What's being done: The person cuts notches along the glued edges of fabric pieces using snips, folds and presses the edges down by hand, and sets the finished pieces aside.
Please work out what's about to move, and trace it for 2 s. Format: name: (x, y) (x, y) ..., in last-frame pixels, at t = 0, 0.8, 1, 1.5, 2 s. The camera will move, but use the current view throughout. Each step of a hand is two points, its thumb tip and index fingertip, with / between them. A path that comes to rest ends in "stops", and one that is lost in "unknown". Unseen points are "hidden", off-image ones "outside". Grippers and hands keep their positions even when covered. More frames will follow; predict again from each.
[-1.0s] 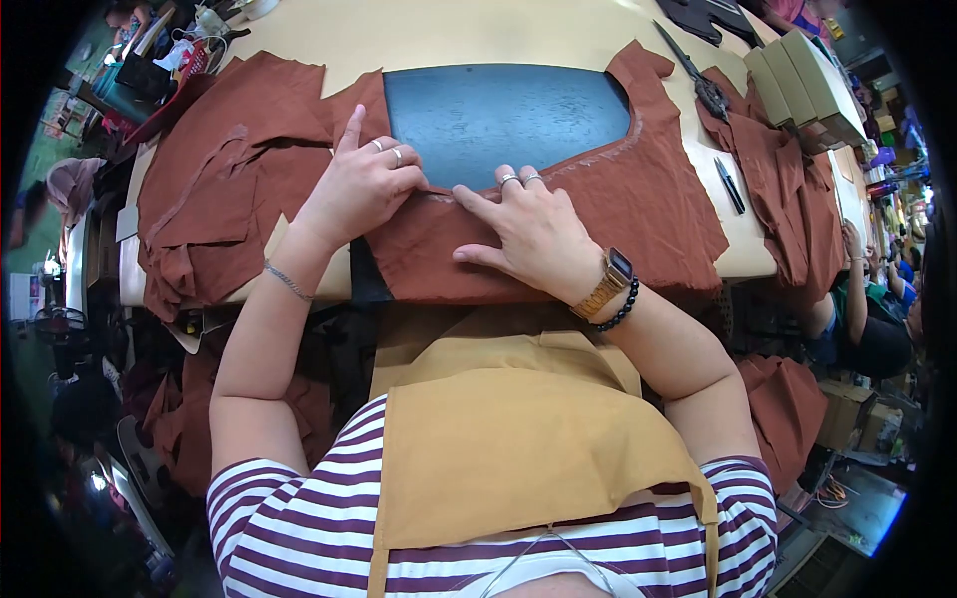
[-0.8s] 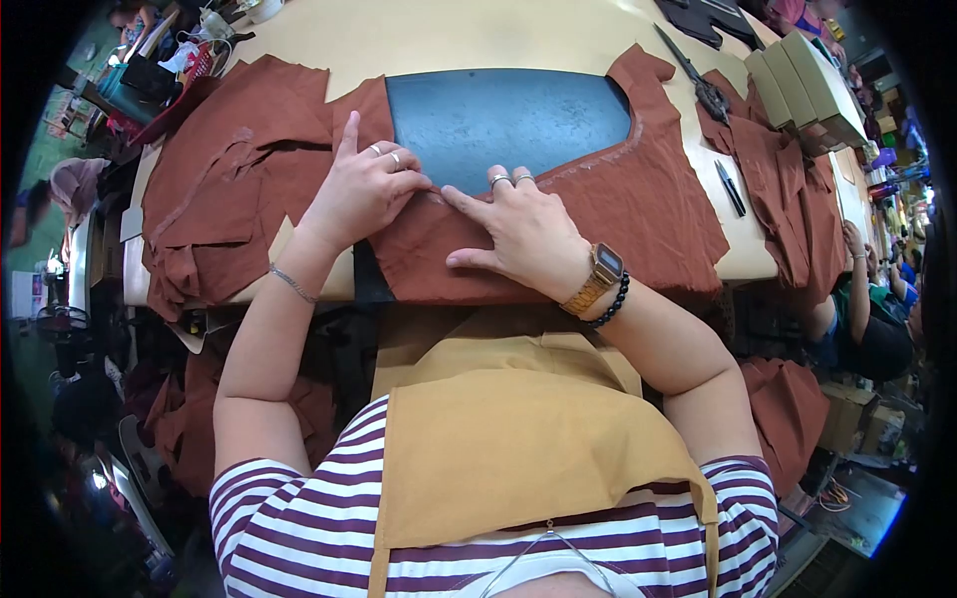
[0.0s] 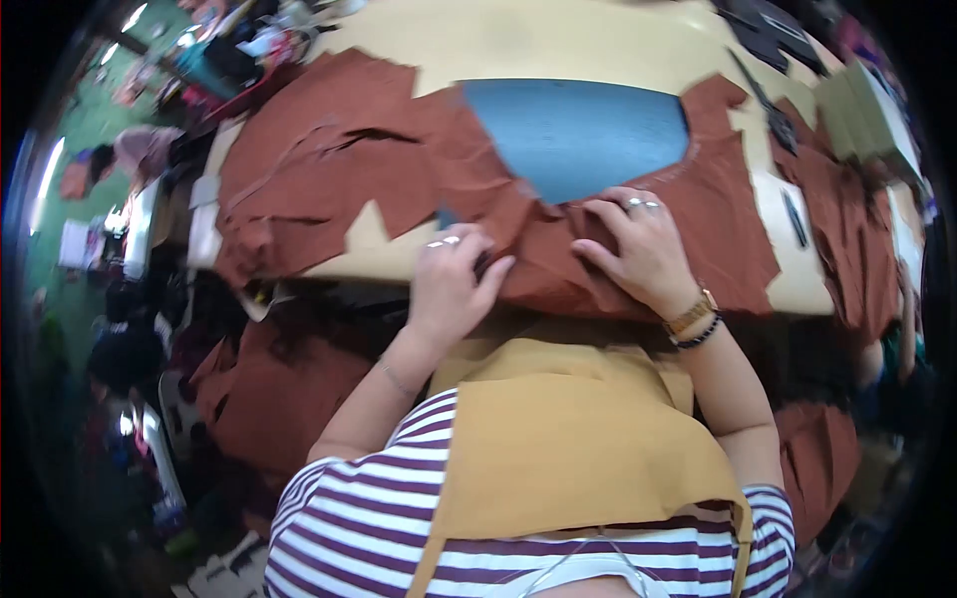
rust-brown fabric piece: (576, 251) (148, 387) (146, 420) (243, 400) (243, 400)
left hand: (508, 258)/(485, 245) (89, 458)/(89, 448) (139, 335)/(137, 339) (244, 319)/(228, 320) (385, 117)/(380, 106)
right hand: (582, 239)/(598, 206) (634, 189)/(636, 170) (632, 192)/(636, 172) stops

